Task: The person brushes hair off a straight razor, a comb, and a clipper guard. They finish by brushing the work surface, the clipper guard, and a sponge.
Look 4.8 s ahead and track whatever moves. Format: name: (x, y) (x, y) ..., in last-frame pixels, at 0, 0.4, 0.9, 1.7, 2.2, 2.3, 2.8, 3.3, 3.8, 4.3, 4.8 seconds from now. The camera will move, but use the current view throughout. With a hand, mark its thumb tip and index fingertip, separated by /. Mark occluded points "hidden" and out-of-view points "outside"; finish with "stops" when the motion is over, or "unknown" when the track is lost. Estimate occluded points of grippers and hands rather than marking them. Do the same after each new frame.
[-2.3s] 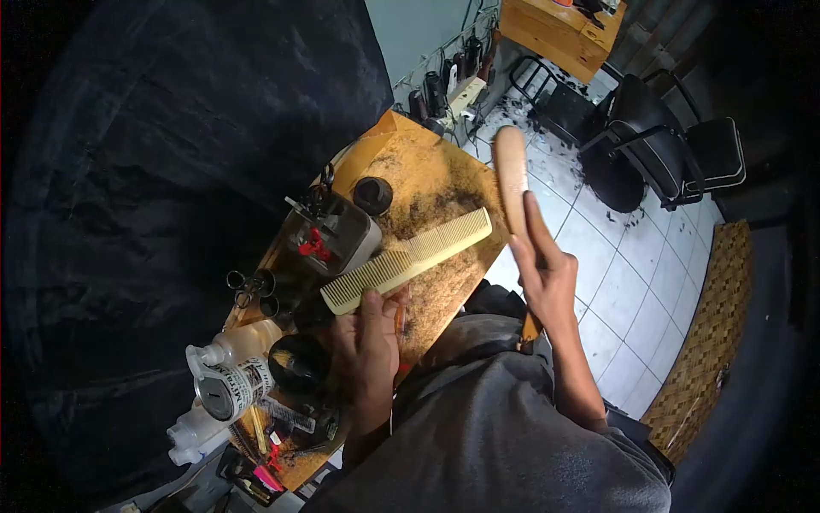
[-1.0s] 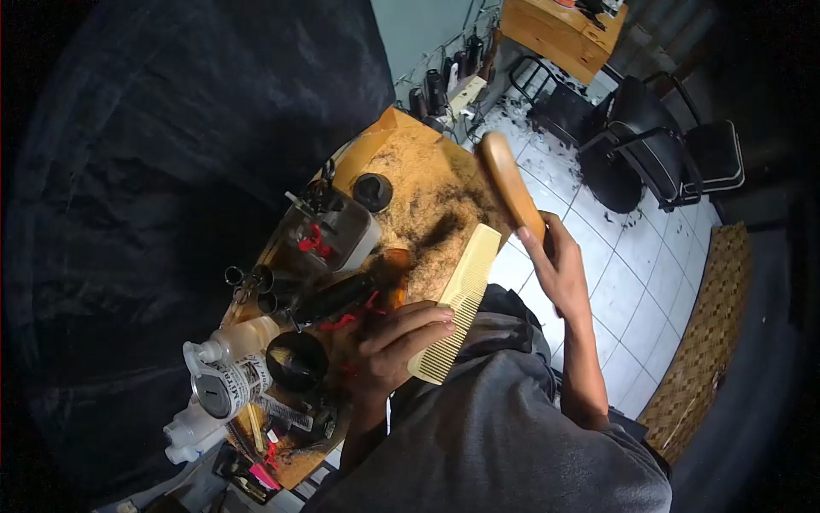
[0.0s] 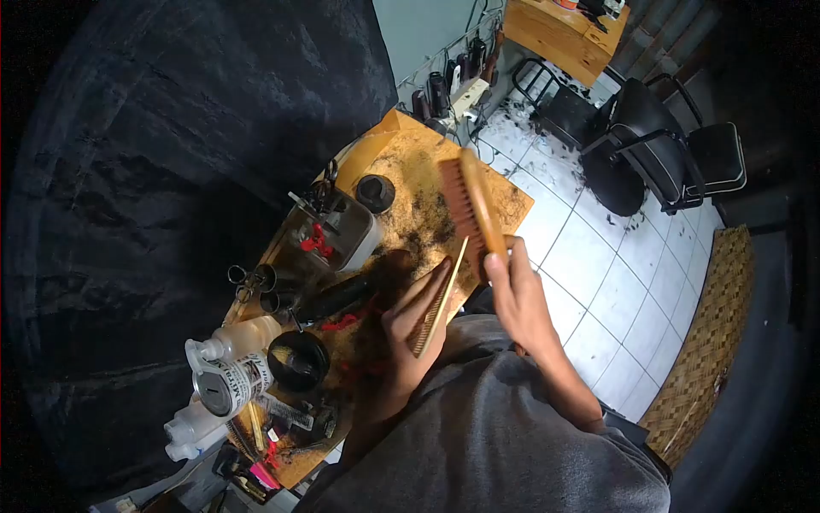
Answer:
cream plastic comb: (442, 296) (437, 252) (443, 279) (427, 309) (452, 323) (475, 317) (446, 315) (426, 335) (420, 356) (438, 354) (367, 321)
wooden bristle brush: (477, 215) (447, 297) (466, 316) (503, 226) (464, 283) (487, 233) (465, 348) (457, 383) (455, 389) (473, 253) (404, 198)
left hand: (442, 286)/(445, 273) (440, 293)/(436, 253) (438, 309)/(440, 291) (424, 318)/(424, 306) (430, 297)/(430, 268) (475, 321)/(477, 302) (421, 310)/(441, 287) (398, 337)/(420, 315) (405, 352)/(417, 341) (429, 370)/(452, 341) (317, 302)/(367, 258)
right hand: (492, 255)/(498, 251) (469, 344)/(476, 302) (500, 352)/(495, 302) (523, 264)/(536, 241) (490, 323)/(487, 283) (504, 284)/(512, 248) (504, 369)/(498, 326) (495, 398)/(482, 362) (485, 411)/(474, 373) (491, 298)/(495, 269) (439, 234)/(431, 222)

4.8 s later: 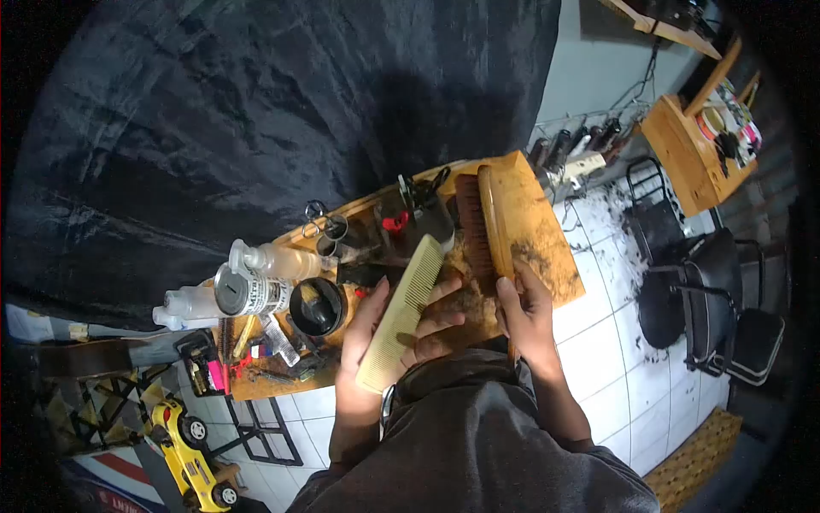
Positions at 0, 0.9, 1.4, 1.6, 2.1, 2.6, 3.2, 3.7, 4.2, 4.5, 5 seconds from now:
cream plastic comb: (402, 313) (375, 262) (403, 225) stops
wooden bristle brush: (489, 233) (477, 198) (495, 209) (517, 202) (520, 195) (540, 205) (555, 198) (558, 203) (560, 262) (538, 291) (450, 342)
small round black cup-shaped holder: (463, 211) (463, 211) (463, 211) (463, 211) (463, 211) (461, 204) (508, 223) (513, 238) (476, 267) (475, 280) (394, 302)
left hand: (376, 278)/(435, 266) (301, 270)/(370, 227) (307, 241)/(378, 204) (313, 244)/(371, 214) (458, 271)/(448, 261) (489, 239)/(470, 198) (514, 237)/(501, 201) (519, 264)/(490, 220) (470, 293)/(456, 276) (465, 306)/(453, 288) (391, 325)/(382, 303)
right hand: (500, 280)/(498, 265) (500, 232)/(491, 229) (493, 246)/(501, 225) (523, 244)/(530, 222) (523, 237)/(532, 222) (524, 246)/(529, 223) (537, 228)/(545, 224) (526, 256)/(533, 227) (544, 299)/(556, 275) (538, 331)/(543, 306) (458, 384)/(473, 346)

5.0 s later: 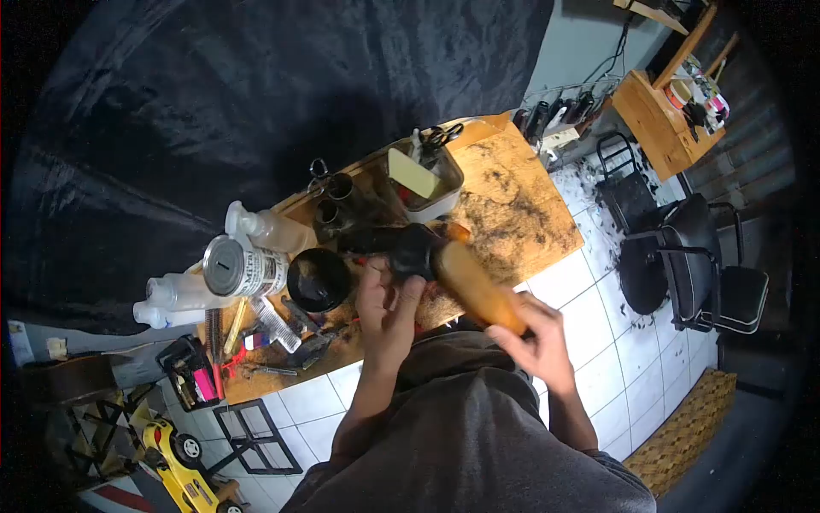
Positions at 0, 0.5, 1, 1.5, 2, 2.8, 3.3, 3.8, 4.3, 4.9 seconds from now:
wooden bristle brush: (477, 287) (464, 290) (492, 279) (549, 252) (549, 233) (542, 217) (551, 178) (552, 199) (541, 193) (543, 203)
small round black cup-shaped holder: (414, 253) (388, 296) (452, 261) (506, 229) (514, 226) (495, 228) (543, 220) (515, 218) (519, 218) (510, 222)
left hand: (414, 276)/(401, 255) (371, 295)/(371, 278) (458, 280)/(434, 228) (500, 253)/(494, 218) (495, 210)/(494, 200) (457, 214)/(479, 219) (529, 211)/(531, 210) (527, 234)/(507, 212) (514, 232)/(504, 195) (503, 240)/(493, 200)
right hand: (491, 330)/(501, 288) (476, 329)/(485, 289) (527, 303)/(515, 268) (570, 268)/(556, 250) (568, 267)/(566, 227) (555, 244)/(552, 208) (562, 214)/(565, 182) (568, 238)/(560, 207) (558, 230)/(558, 199) (565, 230)/(561, 201)

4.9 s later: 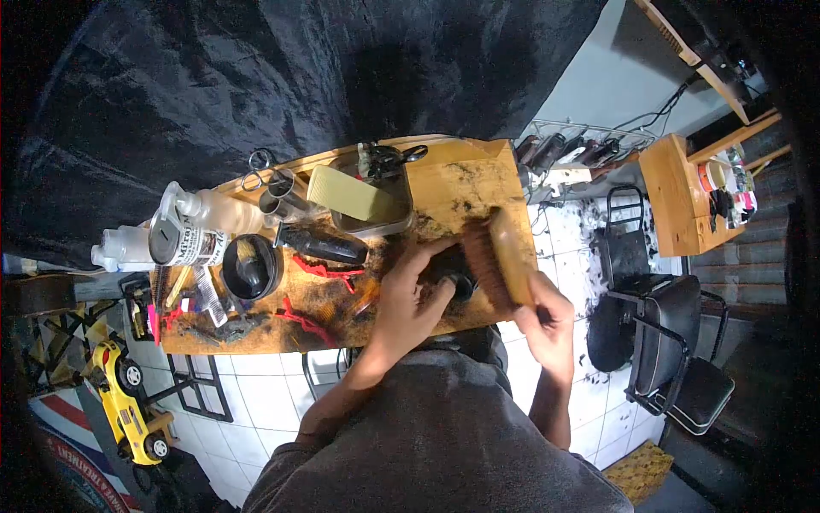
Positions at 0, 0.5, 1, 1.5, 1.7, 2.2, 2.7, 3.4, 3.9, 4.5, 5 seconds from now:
wooden bristle brush: (502, 263) (508, 244) (505, 255) (469, 275) (493, 246) (491, 244) (524, 225) (525, 226) (476, 268) (494, 262) (477, 247)
small round black cup-shaped holder: (452, 274) (451, 265) (445, 267) (442, 265) (440, 264) (462, 280) (462, 279) (462, 282) (456, 284) (449, 286) (451, 297)
left hand: (442, 288)/(445, 241) (441, 281)/(437, 240) (440, 281)/(433, 243) (442, 283)/(426, 246) (454, 285)/(436, 251) (477, 303)/(461, 263) (467, 282)/(467, 259) (457, 274)/(476, 270) (448, 261)/(448, 244) (443, 293)/(444, 240) (429, 303)/(440, 265)
right hand: (515, 302)/(525, 266) (510, 293)/(526, 257) (507, 307)/(522, 268) (484, 319)/(497, 278) (494, 296)/(512, 257) (496, 293)/(510, 253) (530, 273)/(535, 241) (514, 280)/(523, 253) (503, 305)/(506, 275) (517, 300)/(510, 275) (494, 296)/(500, 264)

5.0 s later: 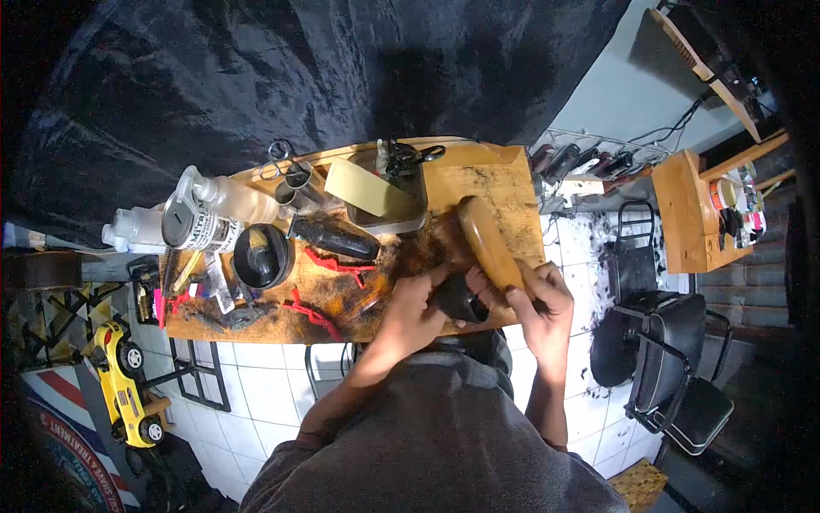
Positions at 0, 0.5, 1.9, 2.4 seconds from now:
wooden bristle brush: (488, 249) (492, 262) (518, 270) (527, 275)
small round black cup-shaped holder: (460, 298) (461, 292) (469, 280) (461, 268)
left hand: (438, 302)/(451, 265) (438, 292)/(451, 259) (456, 288)/(466, 239) (441, 256)/(468, 242)
right hand: (503, 299)/(510, 268) (512, 308)/(518, 282) (528, 321)/(535, 287) (539, 311)/(551, 280)

